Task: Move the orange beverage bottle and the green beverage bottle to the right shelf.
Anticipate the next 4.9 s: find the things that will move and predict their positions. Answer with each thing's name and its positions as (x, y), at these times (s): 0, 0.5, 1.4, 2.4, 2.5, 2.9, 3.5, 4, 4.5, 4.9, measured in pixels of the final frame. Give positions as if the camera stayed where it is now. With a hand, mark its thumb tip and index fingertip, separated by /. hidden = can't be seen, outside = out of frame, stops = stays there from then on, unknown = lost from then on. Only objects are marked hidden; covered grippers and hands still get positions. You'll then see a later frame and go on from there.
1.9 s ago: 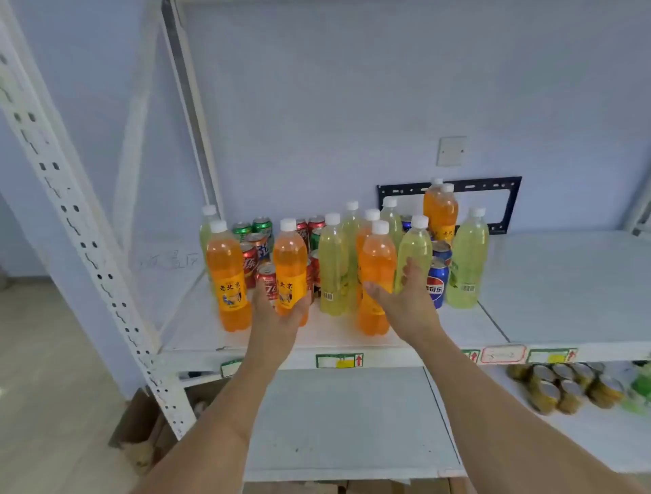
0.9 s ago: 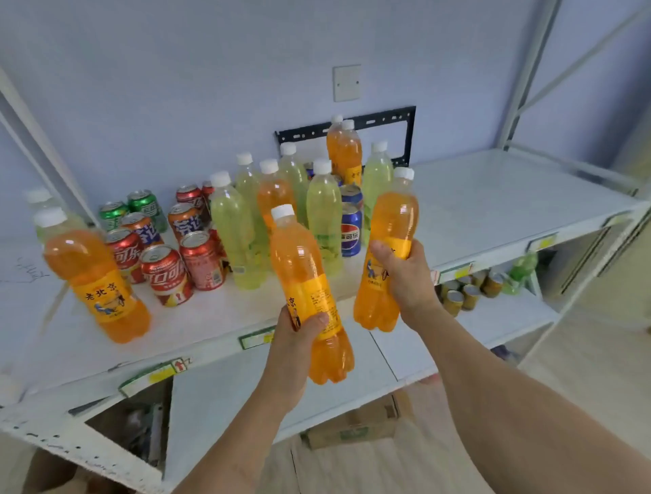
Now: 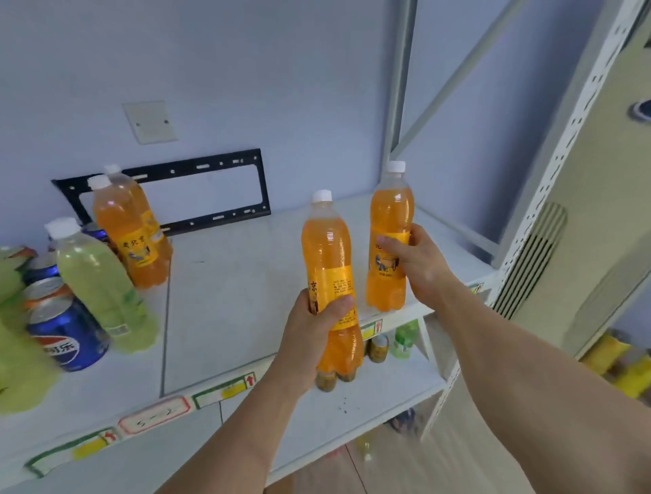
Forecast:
orange soda bottle: (332, 290) (363, 211) (361, 188) stops
orange soda bottle: (390, 239) (397, 187) (390, 181) stops
green soda bottle: (102, 288) (102, 288) (102, 288) (102, 288) (102, 288) (102, 288) outside (64, 354) (247, 273) (294, 230)
green soda bottle: (100, 289) (100, 289) (100, 289) (100, 289) (100, 289) (100, 289) (106, 286) (149, 303) (293, 243) (333, 201)
left hand: (353, 297)/(340, 285) (382, 214)/(365, 213) (378, 199)/(359, 192) (305, 332)/(301, 339) (283, 350)/(276, 362) (106, 391)/(85, 389) (3, 347)/outside (59, 359)/(29, 354) (236, 255)/(241, 266) (301, 208)/(298, 219)
right hand: (375, 238)/(388, 228) (390, 189)/(391, 180) (405, 221)/(402, 218) (336, 288)/(328, 289) (311, 308)/(303, 308) (152, 358)/(158, 349) (89, 310)/(119, 265) (110, 307)/(166, 284) (273, 233)/(294, 234) (316, 202)/(332, 198)

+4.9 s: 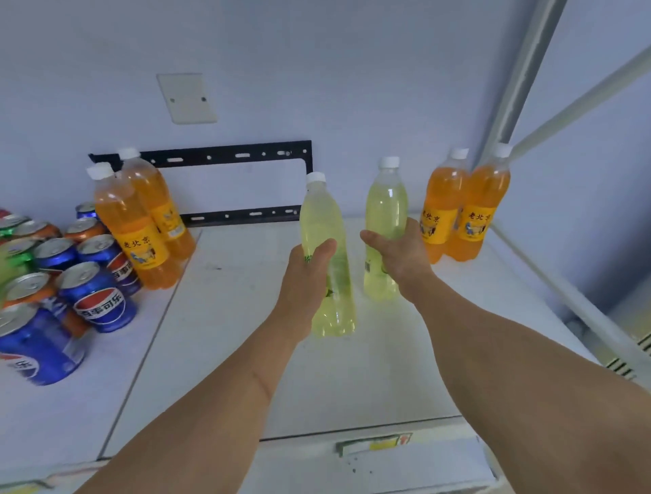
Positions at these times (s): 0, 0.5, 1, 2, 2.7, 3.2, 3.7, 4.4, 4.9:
green soda bottle: (327, 257) (337, 223) (346, 214) stops
green soda bottle: (384, 230) (390, 212) stops
orange soda bottle: outside outside outside outside outside outside outside outside (333, 465)
left hand: (331, 240)/(329, 249) (352, 221)/(336, 224) (363, 225)/(341, 207) (239, 366)/(230, 359) outside outside outside outside outside
right hand: (359, 229)/(386, 223) (369, 217)/(396, 204) (393, 272)/(399, 271) (289, 360)/(295, 346) outside outside outside outside (276, 452)/(338, 428)

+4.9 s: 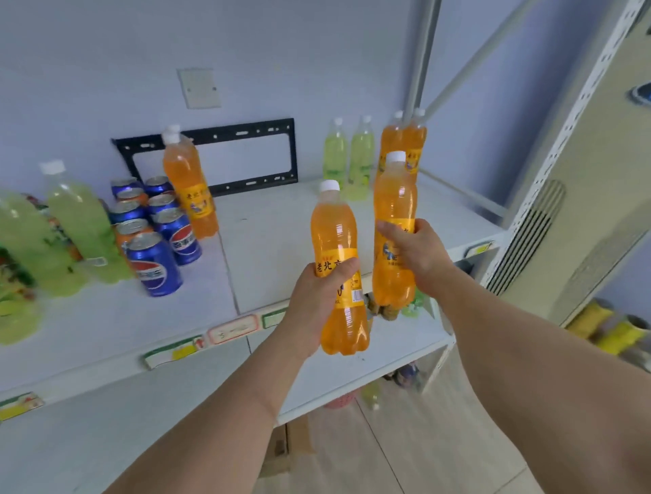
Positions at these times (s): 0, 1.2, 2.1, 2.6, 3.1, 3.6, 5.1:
orange soda bottle: (339, 271) (415, 168) (402, 164) stops
orange soda bottle: (395, 232) (431, 159) stops
green soda bottle: (10, 300) (10, 300) (10, 300) (10, 300) (10, 300) (10, 300) (143, 340)
green soda bottle: (85, 224) (85, 224) (85, 224) (85, 224) (85, 224) (85, 224) (213, 300)
left hand: (359, 257)/(346, 260) (427, 172)/(412, 166) (417, 174)/(393, 166) (377, 223)/(364, 228) (287, 305)/(268, 308) (47, 315)/(4, 300) (146, 315)/(165, 308)
right hand: (376, 221)/(390, 223) (425, 159)/(423, 154) (435, 203)/(433, 205) (400, 228)/(394, 229) (311, 293)/(307, 291) (90, 276)/(99, 252) (186, 286)/(241, 256)

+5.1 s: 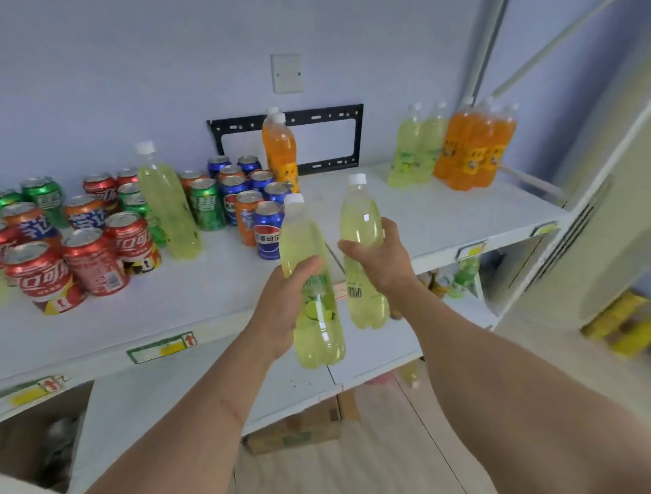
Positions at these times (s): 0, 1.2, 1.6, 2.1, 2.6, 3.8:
green soda bottle: (310, 283) (436, 155) (430, 155) (427, 155) (428, 150) (428, 150)
green soda bottle: (363, 253) (455, 154) (457, 149) (460, 141) stops
left hand: (322, 260)/(327, 257) (452, 151)/(434, 150) (448, 157)/(421, 153) (441, 161)/(417, 152) (431, 172)/(411, 168) (297, 154)/(265, 148)
right hand: (342, 240)/(374, 219) (441, 151)/(457, 141) (443, 149)/(451, 139) (454, 200)/(454, 198) (440, 193)/(438, 193) (291, 136)/(294, 138)

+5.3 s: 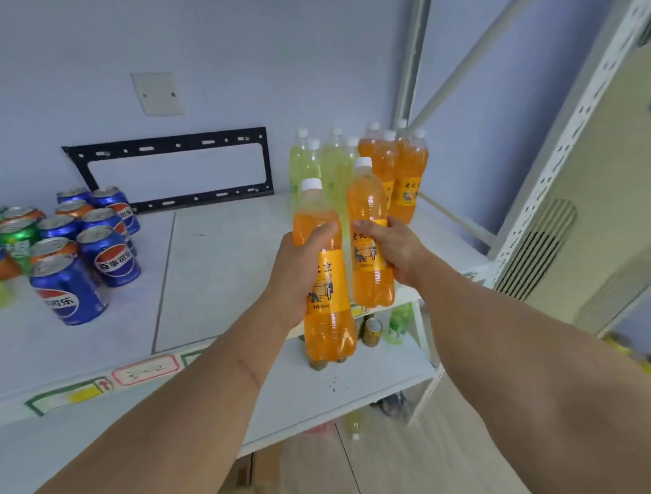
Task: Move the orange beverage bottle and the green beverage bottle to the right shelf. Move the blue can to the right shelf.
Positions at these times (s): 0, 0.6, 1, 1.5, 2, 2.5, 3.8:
orange soda bottle: (322, 273) (411, 237) (405, 214) (402, 203) stops
orange soda bottle: (369, 234) (446, 201) (435, 195) stops
left hand: (339, 224)/(337, 230) (431, 196)/(406, 202) (431, 184)/(396, 184) (426, 189)/(395, 181) (424, 195)/(393, 186) (340, 321)/(325, 325) outside
right hand: (348, 226)/(358, 221) (432, 200)/(434, 188) (422, 202)/(421, 182) (436, 247)/(436, 237) (440, 256)/(435, 259) (393, 302)/(374, 300) outside

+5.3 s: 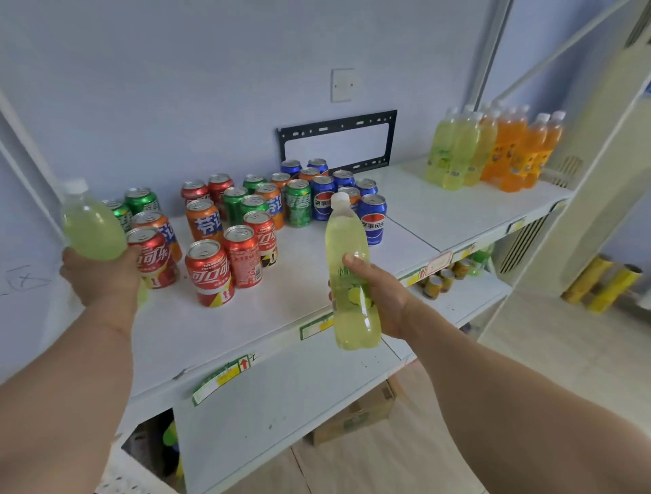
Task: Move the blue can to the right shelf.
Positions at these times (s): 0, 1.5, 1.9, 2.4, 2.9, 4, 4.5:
green soda bottle: (102, 242) (497, 238) (514, 185) (513, 156) (503, 159) (495, 160) (495, 160)
green soda bottle: (351, 273) (507, 232) (523, 183) (512, 157) (503, 158) stops
left hand: (142, 242)/(78, 249) (505, 226)/(486, 226) (524, 176)/(512, 178) (523, 158)/(502, 154) (516, 163)/(487, 159) (475, 197)/(462, 200) (424, 216)/(410, 212)
right hand: (340, 262)/(331, 276) (496, 234)/(485, 229) (516, 186)/(506, 179) (506, 167)/(499, 155) (500, 178)/(490, 168) (496, 203)/(487, 206) (433, 212)/(424, 214)

